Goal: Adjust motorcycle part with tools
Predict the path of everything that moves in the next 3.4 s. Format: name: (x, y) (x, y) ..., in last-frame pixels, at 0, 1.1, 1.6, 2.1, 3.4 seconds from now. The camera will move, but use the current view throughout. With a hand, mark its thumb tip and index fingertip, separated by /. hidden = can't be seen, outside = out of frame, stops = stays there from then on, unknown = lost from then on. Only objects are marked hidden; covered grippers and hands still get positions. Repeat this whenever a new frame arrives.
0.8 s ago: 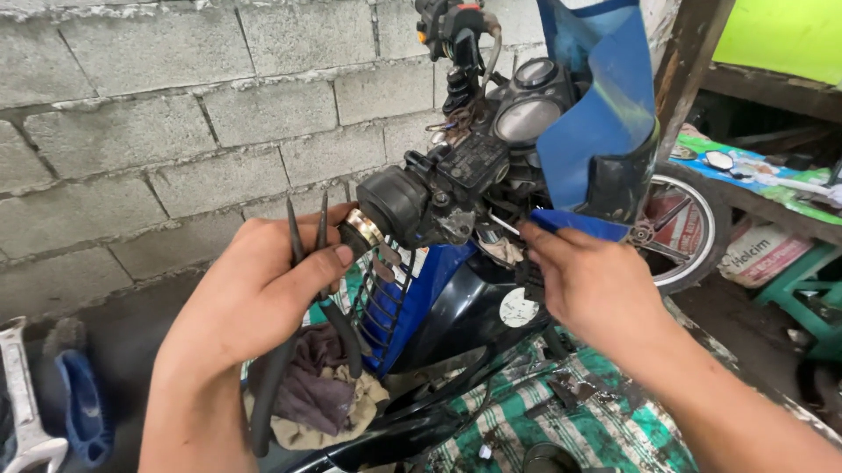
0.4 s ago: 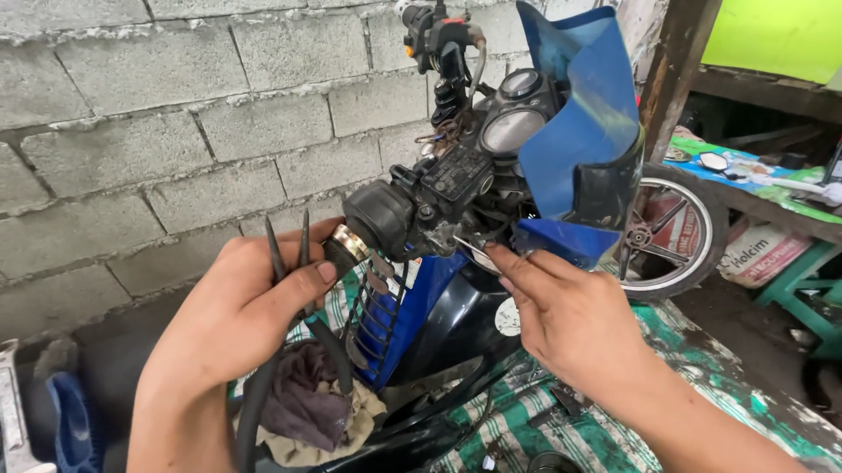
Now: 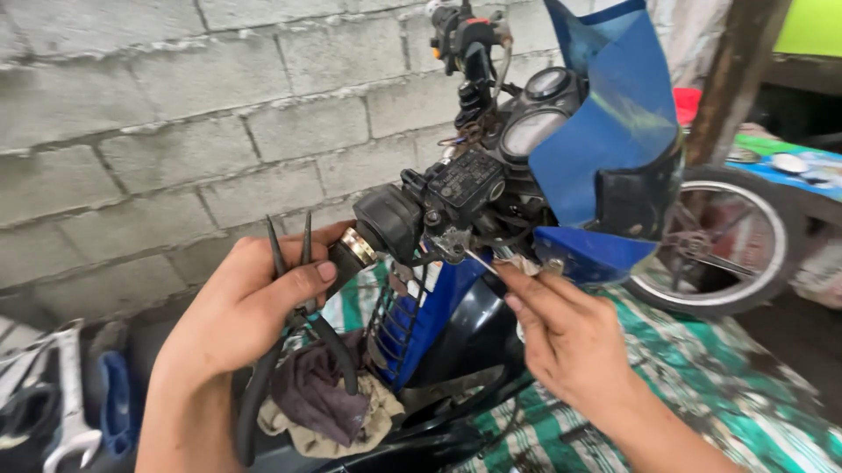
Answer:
black-handled circlip pliers: (297, 313) (196, 338) (197, 334) (206, 325) (143, 347)
thin metal pick tool: (483, 263) (417, 283) (433, 262) (430, 267) (373, 304)
left hand: (330, 265)/(310, 299) (229, 292)/(225, 319) (231, 289)/(249, 269) (248, 285)/(270, 260) (184, 295)/(174, 335)
right hand: (517, 296)/(499, 268) (468, 317)/(439, 286) (471, 305)/(456, 270) (476, 294)/(454, 270) (389, 316)/(388, 287)

